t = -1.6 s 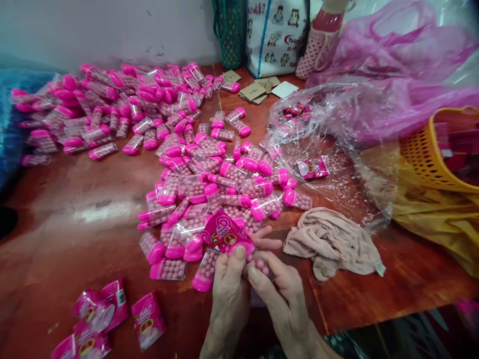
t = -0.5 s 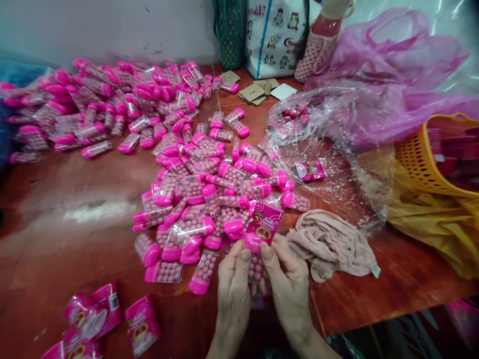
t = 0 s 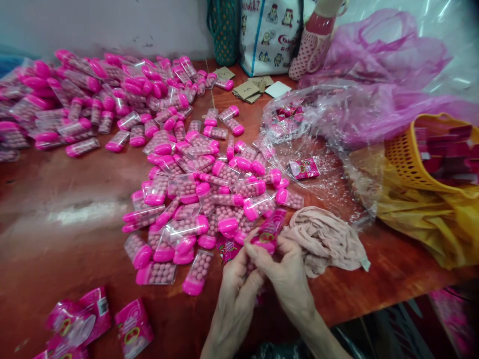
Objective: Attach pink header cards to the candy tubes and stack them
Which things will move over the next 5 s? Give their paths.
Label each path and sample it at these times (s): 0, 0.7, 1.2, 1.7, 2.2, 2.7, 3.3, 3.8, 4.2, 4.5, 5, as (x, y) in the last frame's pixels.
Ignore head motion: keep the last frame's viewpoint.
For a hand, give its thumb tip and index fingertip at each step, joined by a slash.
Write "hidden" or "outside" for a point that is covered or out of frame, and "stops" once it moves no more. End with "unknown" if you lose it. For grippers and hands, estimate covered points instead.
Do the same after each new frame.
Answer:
clear candy tube with pink cap: (255, 258) (249, 259) (246, 251) (264, 269) (251, 268) (247, 268) (251, 260) (261, 253) (254, 259) (253, 258) (257, 251)
pink printed label sleeve: (271, 229) (250, 219) (227, 218) (238, 233) (223, 236) (231, 230) (231, 223) (236, 228) (227, 234) (228, 245) (228, 231)
left hand: (269, 262)/(269, 249) (255, 249)/(255, 257) (230, 246)/(224, 244) (256, 255)/(267, 248) (229, 250)/(247, 239) (227, 246)/(245, 238) (237, 248)/(248, 235) (243, 253)/(236, 247) (226, 235)/(213, 224) (225, 235)/(217, 234) (240, 240)/(233, 237)
right hand: (247, 246)/(251, 251) (256, 243)/(244, 247) (241, 264)/(233, 259) (258, 285)/(248, 268) (245, 284)/(239, 259) (251, 262)/(245, 286) (252, 259)/(245, 278) (249, 256)/(248, 255) (245, 264)/(239, 249) (248, 263)/(240, 250) (251, 256)/(248, 252)

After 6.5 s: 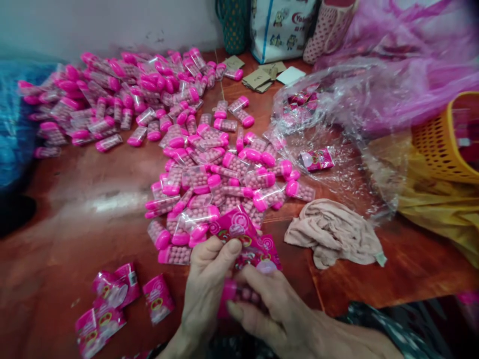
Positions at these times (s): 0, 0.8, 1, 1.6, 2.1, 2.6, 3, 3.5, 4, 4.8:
clear candy tube with pink cap: (241, 295) (285, 234) (286, 232) (279, 234) (280, 226) (277, 237) (299, 226) (303, 224) (271, 246) (271, 250)
pink printed label sleeve: (237, 233) (242, 220) (246, 221) (248, 240) (249, 241) (244, 254) (231, 249) (242, 252) (233, 247) (237, 248)
left hand: (245, 241)/(234, 262) (244, 227)/(246, 226) (251, 230)/(250, 230) (240, 236)/(233, 219) (237, 239)/(235, 224) (252, 244)/(248, 239) (232, 238)/(224, 231) (242, 244)/(237, 237) (236, 241)/(228, 233) (232, 240)/(229, 232)
right hand: (232, 312)/(237, 306) (261, 232)/(267, 227) (264, 230)/(270, 223) (263, 237)/(266, 236) (261, 233)/(263, 234) (257, 246)/(261, 249) (273, 224)/(276, 218) (282, 217)/(281, 214) (243, 254)/(241, 235) (266, 231)/(262, 247)

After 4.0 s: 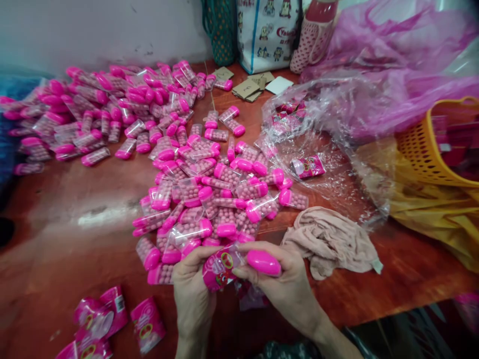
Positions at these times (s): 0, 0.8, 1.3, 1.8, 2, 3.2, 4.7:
clear candy tube with pink cap: (263, 264) (264, 268) (269, 257) (266, 253) (265, 255) (255, 261) (248, 254)
pink printed label sleeve: (224, 266) (229, 267) (235, 253) (224, 237) (227, 234) (239, 230) (270, 228)
left hand: (228, 259)/(220, 250) (224, 258)/(220, 250) (212, 244)/(223, 237) (229, 244)/(229, 253) (227, 240)/(230, 248) (253, 244)/(253, 240) (254, 258)/(255, 249)
right hand: (235, 274)/(232, 254) (257, 248)/(255, 265) (256, 248)/(250, 246) (246, 259)/(249, 255) (243, 262)/(243, 252) (260, 243)/(252, 235) (253, 242)/(252, 238)

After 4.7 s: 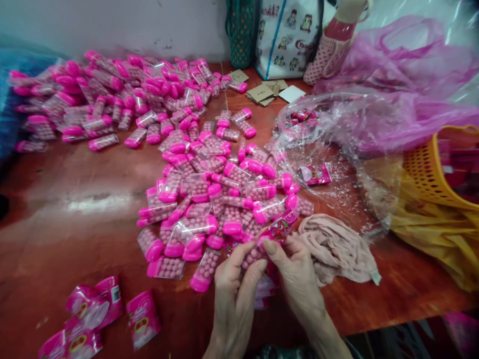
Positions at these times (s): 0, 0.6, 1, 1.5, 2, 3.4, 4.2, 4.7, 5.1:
clear candy tube with pink cap: (257, 252) (260, 258) (258, 245) (269, 257) (251, 244) (253, 241) (251, 245) (248, 246) (246, 243)
pink printed label sleeve: (280, 229) (283, 228) (285, 216) (304, 230) (272, 215) (278, 222) (258, 208) (250, 210) (247, 210)
left hand: (263, 257)/(263, 249) (269, 259)/(271, 262) (263, 252)/(257, 230) (278, 261)/(276, 255) (250, 246)/(248, 224) (252, 251)/(256, 239) (258, 249)/(247, 231) (254, 247)/(249, 239) (253, 243)/(246, 234)
right hand: (263, 241)/(262, 237) (254, 251)/(254, 253) (270, 236)/(268, 242) (280, 238)/(280, 232) (274, 245)/(265, 237) (250, 249)/(248, 232) (273, 241)/(263, 224) (269, 234)/(262, 246) (268, 223)/(258, 220)

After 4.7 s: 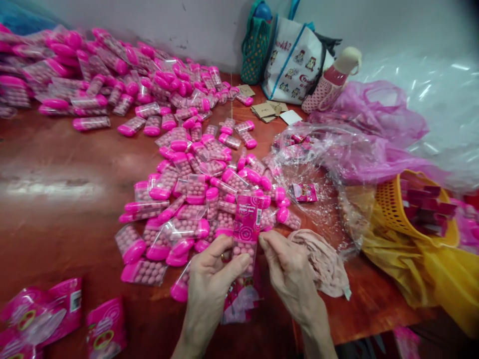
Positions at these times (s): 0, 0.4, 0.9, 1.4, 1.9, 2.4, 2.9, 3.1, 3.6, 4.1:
clear candy tube with pink cap: (243, 254) (242, 250) (235, 240) (235, 260) (269, 272) (263, 279) (262, 278) (261, 270) (254, 265) (261, 261)
pink printed label sleeve: (248, 218) (245, 217) (236, 209) (220, 226) (251, 230) (246, 239) (244, 238) (243, 230) (243, 223) (255, 221)
left hand: (250, 255)/(245, 247) (249, 251)/(242, 242) (241, 243)/(235, 233) (230, 246)/(226, 235) (259, 247)/(267, 242) (266, 262)/(277, 255) (265, 259)/(278, 256) (253, 255)/(268, 252) (235, 234)/(255, 232) (249, 249)/(253, 239)
right hand: (264, 243)/(256, 255) (264, 233)/(254, 229) (245, 252)/(244, 233) (242, 265)/(232, 263) (260, 300)/(259, 261) (264, 303)/(263, 261) (254, 306)/(260, 261) (260, 279)/(246, 262) (262, 263)/(251, 284) (268, 265)/(251, 274)

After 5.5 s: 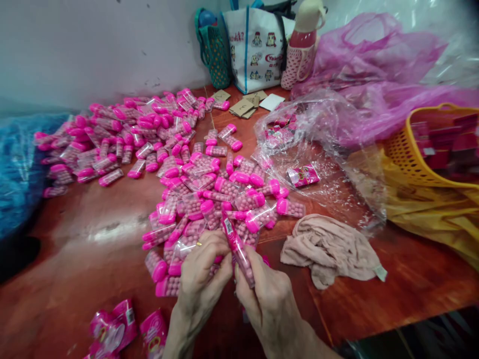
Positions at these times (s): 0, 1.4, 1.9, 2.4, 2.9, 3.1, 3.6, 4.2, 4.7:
clear candy tube with pink cap: (244, 264) (239, 260) (237, 259) (231, 265) (237, 264) (234, 270) (230, 274) (240, 282) (247, 290)
pink printed label sleeve: (231, 234) (223, 228) (221, 227) (220, 229) (225, 228) (222, 232) (224, 235) (265, 249) (277, 256)
left hand: (230, 255)/(236, 261) (228, 253)/(229, 251) (220, 262)/(227, 249) (213, 263)/(223, 260) (215, 255)/(217, 248) (215, 256)/(214, 251) (227, 271)/(219, 259) (246, 288)/(252, 281) (258, 291)/(261, 283)
right hand: (244, 270)/(237, 248) (237, 273)/(242, 238) (237, 265)/(226, 251) (228, 271)/(221, 254) (235, 275)/(242, 242) (232, 280)/(236, 241) (238, 278)/(237, 246) (241, 267)/(244, 276) (250, 260)/(255, 265)

